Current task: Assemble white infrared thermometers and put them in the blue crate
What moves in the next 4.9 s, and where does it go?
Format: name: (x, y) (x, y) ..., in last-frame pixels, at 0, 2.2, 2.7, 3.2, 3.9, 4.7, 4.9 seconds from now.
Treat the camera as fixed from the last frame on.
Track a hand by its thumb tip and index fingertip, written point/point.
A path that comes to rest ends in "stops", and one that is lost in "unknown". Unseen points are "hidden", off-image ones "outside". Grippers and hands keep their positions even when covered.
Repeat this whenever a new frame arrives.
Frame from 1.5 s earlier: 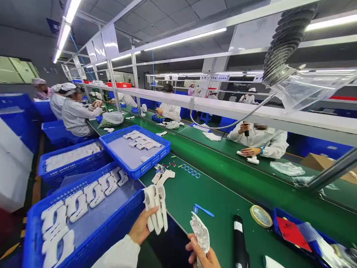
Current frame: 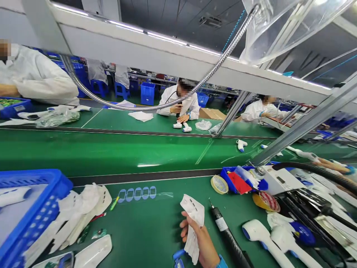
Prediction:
white shell half with three holes: (193, 223) hidden (142, 233) (146, 226) stops
white thermometer housing half: (56, 263) (56, 263) (65, 259) outside outside outside outside
black electric screwdriver: (228, 237) (228, 237) (228, 237) (228, 237) (228, 237) (245, 260) outside
wired green circuit board assembly: (55, 266) (55, 266) (57, 267) outside (160, 252) (192, 251) (193, 251)

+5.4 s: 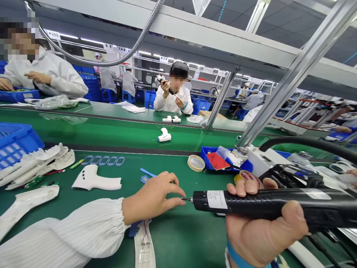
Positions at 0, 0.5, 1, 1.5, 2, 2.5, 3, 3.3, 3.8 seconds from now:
white thermometer housing half: (143, 242) (143, 242) (143, 242) (151, 236) (150, 236) (153, 236) (153, 237) stops
black electric screwdriver: (273, 206) (295, 223) (212, 193) (137, 177) (136, 177) (132, 176) (150, 182) stops
blue trigger piece: (133, 230) (133, 230) (133, 230) (139, 230) stops
left hand: (185, 205)/(186, 198) (197, 158)/(195, 147) (124, 243)/(140, 193) (132, 229)/(139, 201) (133, 228)/(139, 201) (133, 228)/(140, 200) (134, 215)/(139, 216) (133, 217)/(137, 220) (134, 216)/(139, 217)
right hand: (289, 199)/(266, 186) outside/(309, 198) (269, 200)/(219, 160) (149, 175)/(146, 156) (148, 177)/(144, 156) (139, 176)/(135, 161) (165, 189)/(154, 160) (161, 184)/(153, 164) (160, 186)/(152, 165)

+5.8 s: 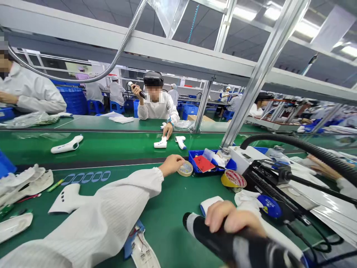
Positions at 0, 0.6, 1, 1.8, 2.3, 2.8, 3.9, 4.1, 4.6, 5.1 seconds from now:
white thermometer housing half: (142, 249) (142, 249) (135, 262) (122, 249) (115, 251) (115, 257) (113, 257) (119, 255) (121, 254) (124, 253)
wired green circuit board assembly: (134, 231) (134, 231) (131, 222) (146, 211) (144, 226) (138, 240) (135, 241) (136, 239) stops
blue trigger piece: (128, 249) (128, 249) (123, 248) (116, 225) (120, 228) (119, 243) (118, 242) hidden hidden hidden
left hand: (185, 160)/(184, 162) (113, 264)/(126, 214) (108, 248)/(120, 215) (118, 212)/(130, 193) (129, 210)/(128, 211) (126, 226)/(128, 216) (124, 225)/(125, 215) (126, 224)/(123, 216) (124, 228)/(124, 214) (126, 226)/(126, 211)

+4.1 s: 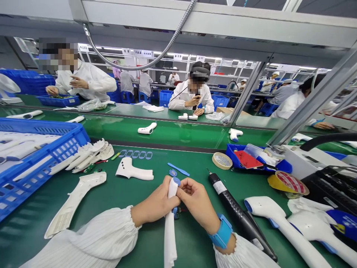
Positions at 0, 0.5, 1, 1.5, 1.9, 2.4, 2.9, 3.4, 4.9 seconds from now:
white thermometer housing half: (170, 220) (170, 220) (173, 220) (169, 219) (155, 219) (147, 207) (150, 203) (149, 199) (142, 205)
wired green circuit board assembly: (177, 212) (176, 212) (176, 212) (176, 212) (178, 220) (176, 208) (174, 205) (172, 204) (158, 220)
blue trigger piece: hidden hidden hidden hidden (165, 206) (157, 196) (155, 193) (154, 187) (149, 193)
small blue button strip: hidden hidden hidden hidden hidden (165, 183) (164, 183) (159, 179) (156, 183)
left hand: (177, 197)/(174, 190) (175, 199)/(174, 189) (177, 199)/(175, 187) (176, 198)/(181, 179) (174, 198)/(182, 180) (165, 188)/(178, 174) (165, 180)/(174, 177) (162, 169)/(170, 173) (163, 172)/(165, 179)
right hand: (173, 187)/(178, 189) (175, 189)/(180, 192) (172, 188)/(176, 189) (176, 189)/(178, 191) (178, 188)/(181, 190) (188, 179)/(190, 182) (188, 182)/(192, 186) (189, 187)/(190, 187) (154, 235)/(166, 232)

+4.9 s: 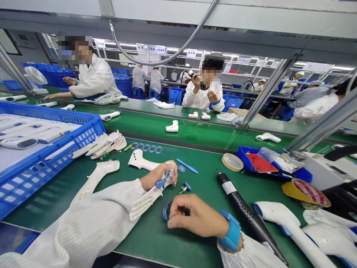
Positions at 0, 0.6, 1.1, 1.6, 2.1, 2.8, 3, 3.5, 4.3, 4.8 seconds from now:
white thermometer housing half: (153, 194) (158, 165) (183, 166) (182, 169) (168, 155) (177, 165) (175, 176) (176, 178) (177, 179) (179, 176)
wired green circuit board assembly: (169, 208) (175, 188) stops
blue trigger piece: (160, 184) (166, 169) (189, 169) (191, 183) hidden hidden hidden hidden hidden hidden
small blue button strip: (167, 175) (156, 160) (179, 166) (176, 169) (160, 156) (170, 166) (171, 167) (174, 170) (179, 176) (179, 173)
left hand: (174, 165)/(176, 172) (162, 163)/(161, 152) (182, 167)/(181, 154) (179, 169)/(180, 161) (164, 157)/(165, 154) (170, 156)/(176, 168) (176, 160)/(180, 177) (180, 164)/(181, 183) (178, 164)/(181, 182) (178, 163)/(183, 178)
right hand: (165, 221)/(175, 221) (163, 175)/(165, 162) (192, 174)/(186, 159) (197, 177)/(191, 173) (198, 180)/(189, 172) (193, 178)/(186, 173) (177, 178)/(175, 175) (180, 181)/(176, 177) (181, 180)/(178, 174) (182, 177)/(184, 170)

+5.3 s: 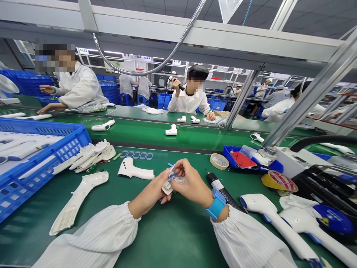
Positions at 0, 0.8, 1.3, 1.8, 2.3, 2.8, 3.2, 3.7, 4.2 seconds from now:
white thermometer housing half: (171, 181) (186, 150) (183, 151) (188, 147) (185, 156) (188, 149) (189, 169) (195, 177) (197, 177)
small blue button strip: (172, 176) hidden hidden hidden hidden (182, 141) (176, 160) (181, 167) hidden
left hand: (169, 170)/(176, 180) (148, 154)/(154, 151) (152, 158)/(160, 161) (154, 158)/(161, 162) (156, 160)/(163, 163) (162, 160)/(161, 156) (176, 166)/(178, 157) (177, 170)/(181, 166) (177, 170)/(185, 167)
right hand: (174, 180)/(174, 170) (189, 160)/(187, 157) (183, 163)/(183, 155) (187, 161)/(187, 153) (186, 160)/(190, 156) (191, 149)/(185, 161) (194, 164)/(183, 179) (197, 170)/(187, 188) (200, 170)/(188, 186)

